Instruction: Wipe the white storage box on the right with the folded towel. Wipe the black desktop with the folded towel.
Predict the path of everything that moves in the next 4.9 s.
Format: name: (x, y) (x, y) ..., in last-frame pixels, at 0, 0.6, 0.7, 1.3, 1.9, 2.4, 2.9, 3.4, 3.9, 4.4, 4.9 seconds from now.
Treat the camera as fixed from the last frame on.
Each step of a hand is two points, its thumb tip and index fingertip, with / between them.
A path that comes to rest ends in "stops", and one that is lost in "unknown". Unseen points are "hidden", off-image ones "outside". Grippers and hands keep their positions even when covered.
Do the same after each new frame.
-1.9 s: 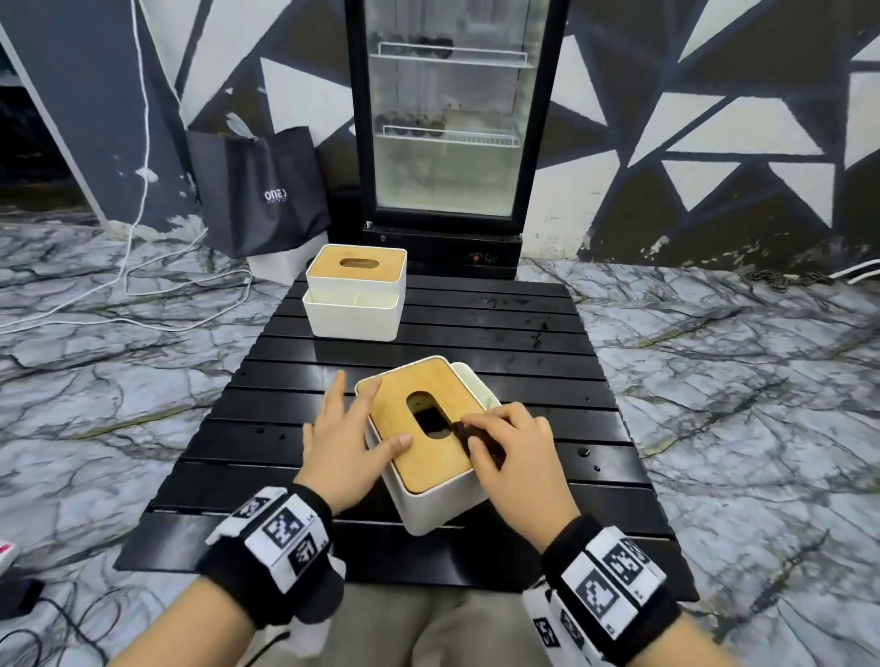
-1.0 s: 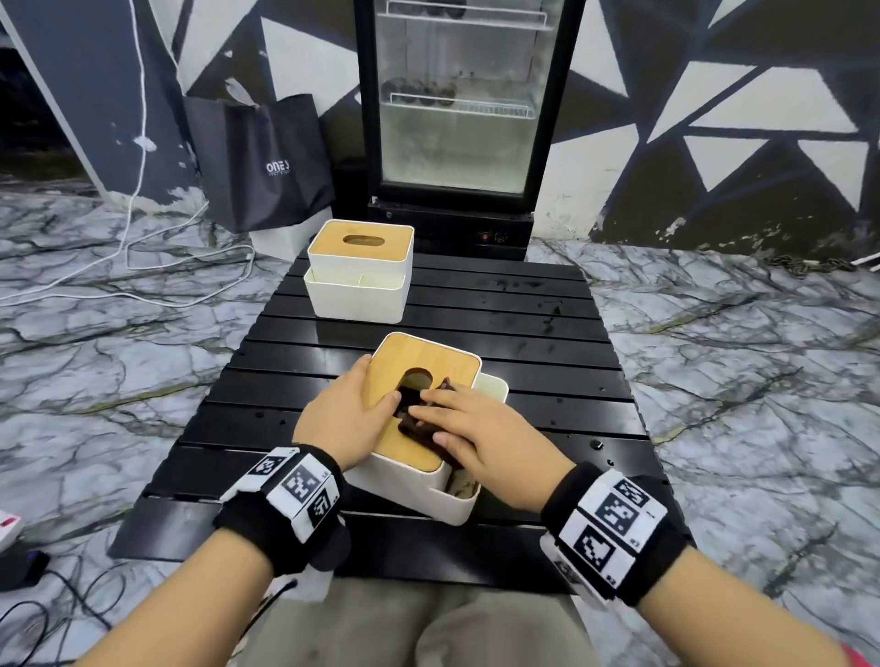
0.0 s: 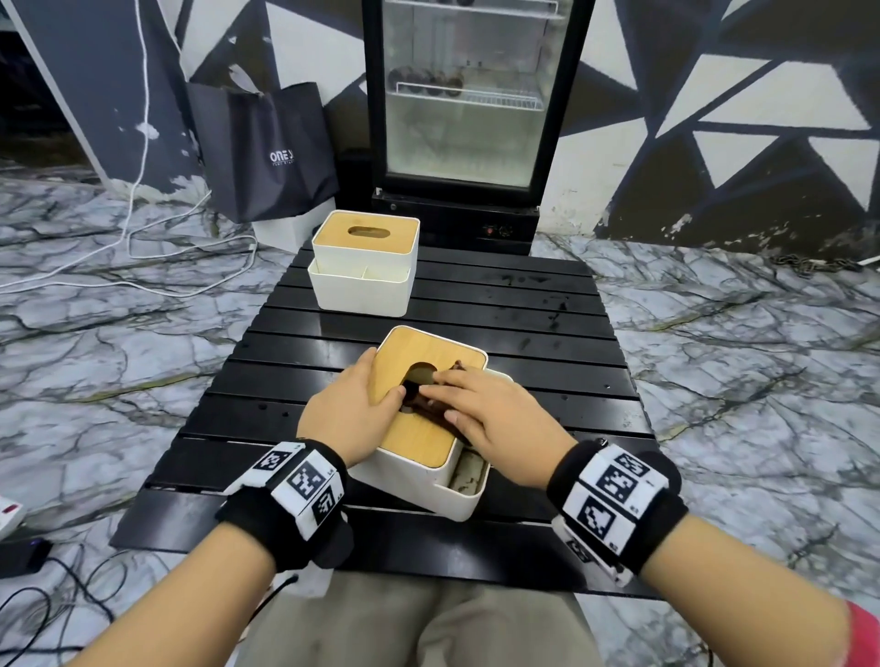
white storage box with wooden lid: (426, 419) (428, 417) (419, 418) (445, 417) (449, 419) (449, 420) (485, 372) (537, 304) (543, 275) stops
dark brown folded towel: (433, 406) (450, 370) (454, 370) (499, 413) (524, 475) (538, 481) (552, 488) stops
left hand: (400, 380)/(377, 339) (455, 433)/(427, 371) (462, 471)/(452, 398) (404, 433)/(405, 391) (403, 431)/(406, 389) (410, 497)/(404, 426) (441, 415)/(448, 365) (497, 321)/(504, 285) (504, 292)/(512, 257) (509, 295)/(512, 255) (512, 384)/(512, 335)
right hand: (446, 406)/(421, 384) (462, 369)/(444, 348) (466, 370)/(449, 348) (518, 416)/(493, 388) (541, 483)/(521, 453) (510, 464)/(501, 396) (536, 407)/(529, 358) (579, 332)/(579, 295) (580, 299)/(580, 266) (581, 303)/(580, 265) (568, 375)/(558, 339)

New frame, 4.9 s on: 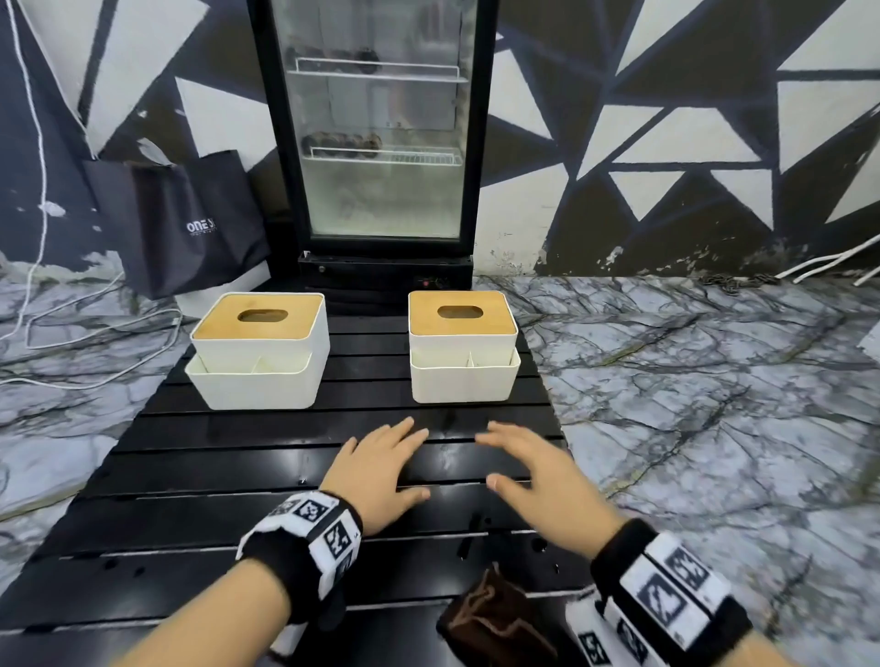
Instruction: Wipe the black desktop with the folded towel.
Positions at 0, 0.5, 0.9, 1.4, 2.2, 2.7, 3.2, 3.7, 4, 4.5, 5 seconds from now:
dark brown folded towel: (495, 623) (474, 620) (488, 545) (482, 515) (455, 513) (480, 504) (459, 547) (338, 514) (336, 519) (313, 538) (290, 549)
left hand: (430, 485)/(428, 422) (431, 568)/(420, 489) (433, 569)/(420, 491) (432, 569)/(419, 490) (432, 570)/(419, 490) (433, 571)/(418, 489) (419, 564)/(405, 484) (250, 598)/(235, 502) (253, 617)/(241, 509) (254, 616)/(239, 509) (249, 614)/(229, 507)
right hand: (486, 475)/(470, 432) outside/(433, 596) (479, 589)/(462, 527) (498, 531)/(460, 481) (470, 534)/(432, 483) (493, 527)/(453, 477) (477, 557)/(422, 524) (304, 546)/(286, 482) (316, 553)/(289, 496) (294, 565)/(250, 517) (270, 564)/(217, 539)

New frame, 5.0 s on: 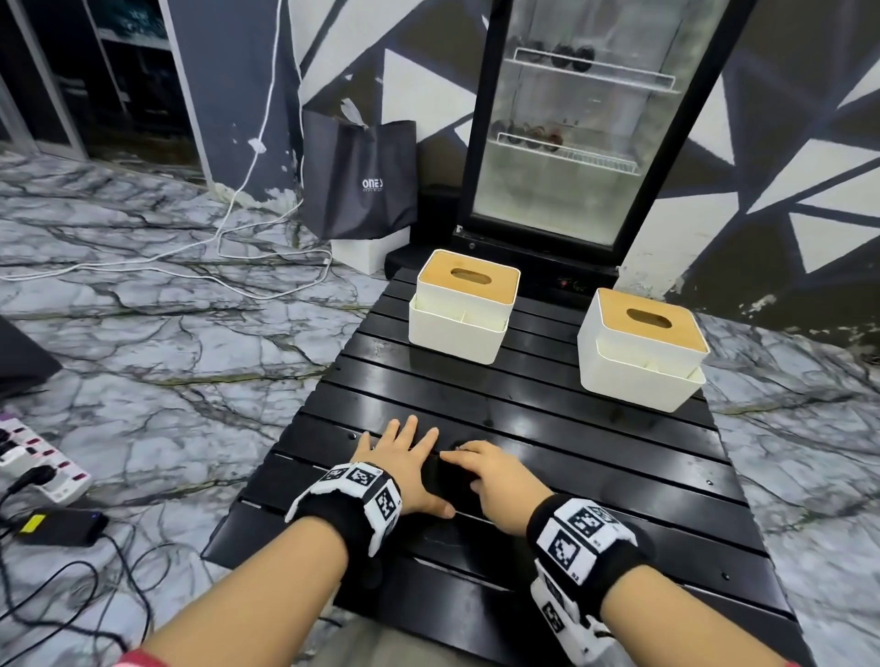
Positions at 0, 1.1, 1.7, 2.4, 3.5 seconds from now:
dark brown folded towel: (455, 476) (360, 469) (359, 480) (619, 555) (707, 608)
left hand: (452, 511)/(433, 424) (359, 513)/(324, 417) (360, 513)/(324, 416) (595, 586)/(563, 484) outside/(629, 533)
right hand: (475, 479)/(435, 445) (371, 471)/(341, 435) (374, 489)/(349, 448) (629, 574)/(603, 518) (723, 627)/(695, 566)

